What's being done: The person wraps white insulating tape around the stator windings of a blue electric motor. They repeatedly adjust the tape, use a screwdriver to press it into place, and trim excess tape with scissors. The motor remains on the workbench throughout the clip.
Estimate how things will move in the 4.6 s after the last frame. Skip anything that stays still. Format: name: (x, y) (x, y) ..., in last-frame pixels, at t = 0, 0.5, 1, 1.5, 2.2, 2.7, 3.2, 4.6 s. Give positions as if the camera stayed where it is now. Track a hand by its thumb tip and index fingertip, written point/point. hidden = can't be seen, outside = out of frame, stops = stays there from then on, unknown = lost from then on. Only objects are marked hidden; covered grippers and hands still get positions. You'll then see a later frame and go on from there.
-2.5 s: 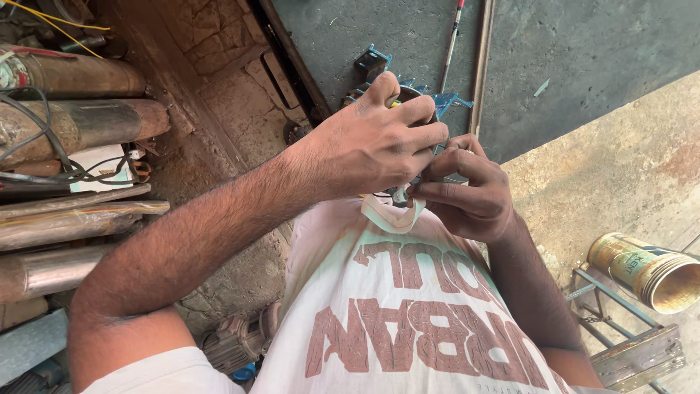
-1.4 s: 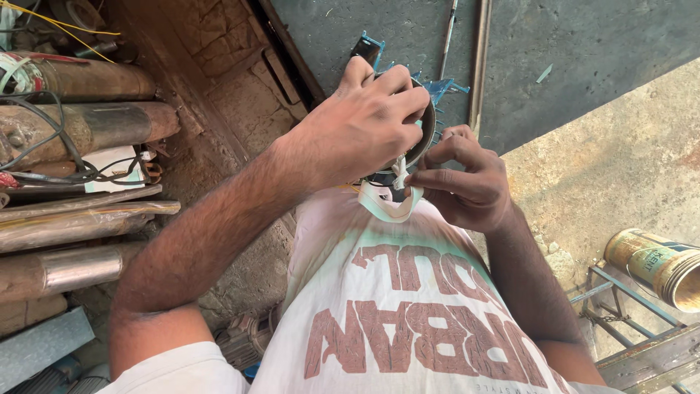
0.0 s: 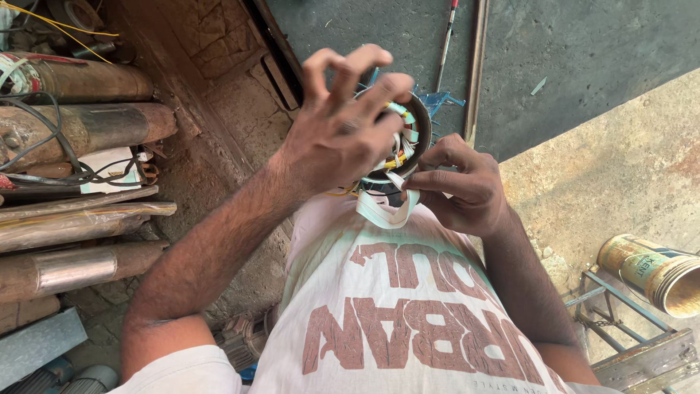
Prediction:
blue electric motor stator: (388, 131) (386, 131) (403, 129) (420, 127) (416, 113) (428, 115) (432, 121) (439, 88)
strip of white insulating tape: (390, 214) (405, 209) (401, 201) (395, 191) (406, 145) (407, 166) (515, 201) (461, 173)
left hand: (393, 128)/(374, 132) (388, 175)/(335, 100) (376, 139)/(374, 75) (380, 170)/(398, 156) (392, 154)/(396, 136) (404, 160)/(416, 141) (412, 154)/(420, 141) (415, 124)/(426, 118)
right hand: (405, 194)/(405, 181) (410, 172)/(414, 168) (427, 176)/(425, 164) (387, 198)/(397, 189) (418, 143)/(425, 128) (379, 215)/(378, 198) (683, 203)/(679, 202) (528, 180)/(540, 183)

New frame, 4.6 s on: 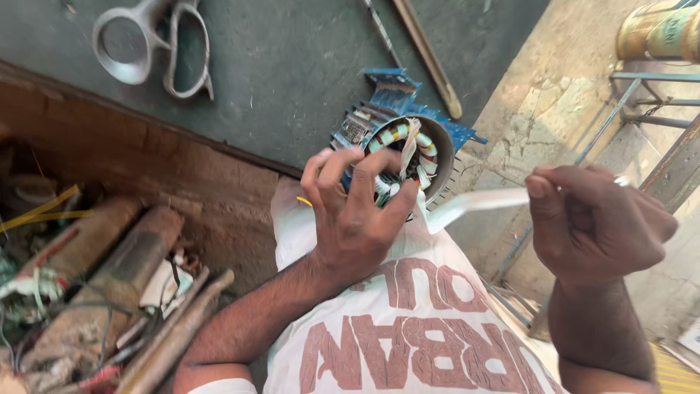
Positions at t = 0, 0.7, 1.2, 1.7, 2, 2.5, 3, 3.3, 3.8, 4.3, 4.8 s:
blue electric motor stator: (402, 144) (413, 158) (425, 176) (421, 176) (420, 176) (420, 176) (428, 185) (419, 177) (424, 176) (414, 173) (412, 162)
strip of white insulating tape: (470, 202) (487, 179) (445, 202) (446, 205) (445, 209) (441, 220) (435, 223) (433, 232) (432, 239) (425, 218) (440, 222)
left hand: (403, 196)/(408, 187) (426, 222)/(429, 217) (441, 237)/(426, 232) (447, 247)/(420, 223) (441, 248)/(425, 228) (445, 249)/(422, 229) (451, 275)/(428, 226) (433, 244)/(429, 243) (434, 252)/(431, 254) (427, 251)/(436, 244) (428, 255)/(442, 236)
right hand: (542, 181)/(556, 176) (505, 188)/(497, 172) (485, 204)/(470, 185) (495, 209)/(465, 196) (493, 218)/(460, 200) (498, 220)/(456, 200) (490, 222)/(456, 210) (489, 224)/(457, 210) (483, 228)/(453, 219) (462, 218)/(440, 201) (433, 205)/(433, 200)

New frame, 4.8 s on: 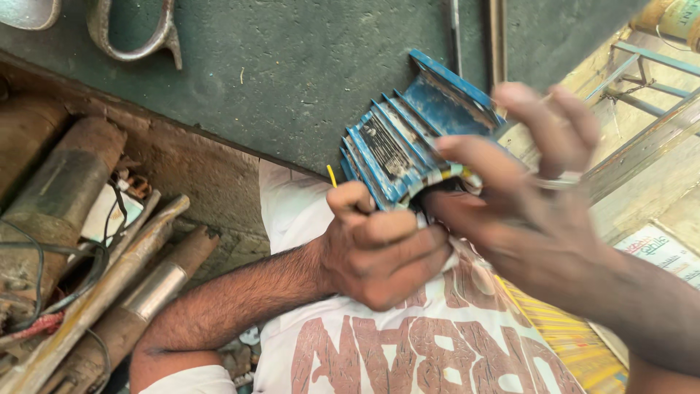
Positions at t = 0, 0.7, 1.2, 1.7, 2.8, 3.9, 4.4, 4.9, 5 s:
blue electric motor stator: (418, 140) (453, 163) (467, 198) (473, 204) (464, 185) (463, 205) (468, 206) (485, 197) (487, 190)
strip of white insulating tape: (441, 223) (472, 243) (506, 233) (508, 228) (516, 254) (466, 238) (483, 212) (473, 213) (474, 214)
left hand: (422, 260)/(443, 244) (446, 254)/(455, 248) (449, 257)/(461, 256) (450, 253)/(456, 255) (449, 236)/(452, 240) (452, 255)/(464, 248) (472, 263)/(457, 248) (475, 252)/(455, 239) (474, 255)/(456, 242)
right hand: (437, 202)/(440, 200) (498, 244)/(488, 229) (436, 277)/(443, 271) (446, 273)/(456, 273) (531, 333)/(522, 331) (468, 262)/(478, 242) (460, 253)/(480, 229) (470, 246)/(478, 248) (474, 243)/(484, 240)

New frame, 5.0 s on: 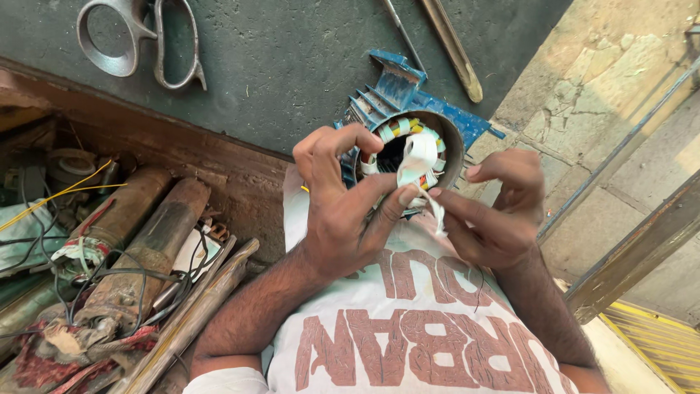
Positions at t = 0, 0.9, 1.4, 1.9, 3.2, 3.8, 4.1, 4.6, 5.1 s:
blue electric motor stator: (409, 131) (408, 134) (408, 151) (406, 147) (419, 136) (416, 134) (422, 141) (419, 131) (407, 125)
strip of white insulating tape: (418, 164) (414, 163) (416, 178) (417, 188) (427, 177) (419, 174) (418, 175) (433, 163) (417, 126)
left hand: (414, 193)/(398, 186) (420, 185)/(401, 181) (412, 196)/(402, 189) (420, 212)/(402, 205) (430, 203)/(420, 193) (430, 208)/(412, 198) (427, 184)/(417, 181) (424, 184)/(423, 168) (405, 188)/(403, 172)
right hand: (443, 205)/(437, 191) (415, 199)/(429, 176) (427, 173)/(423, 166) (447, 160)/(422, 167) (431, 187)/(444, 170) (423, 163)/(443, 157) (428, 197)/(440, 178) (422, 201)/(438, 185) (407, 162)/(421, 149)

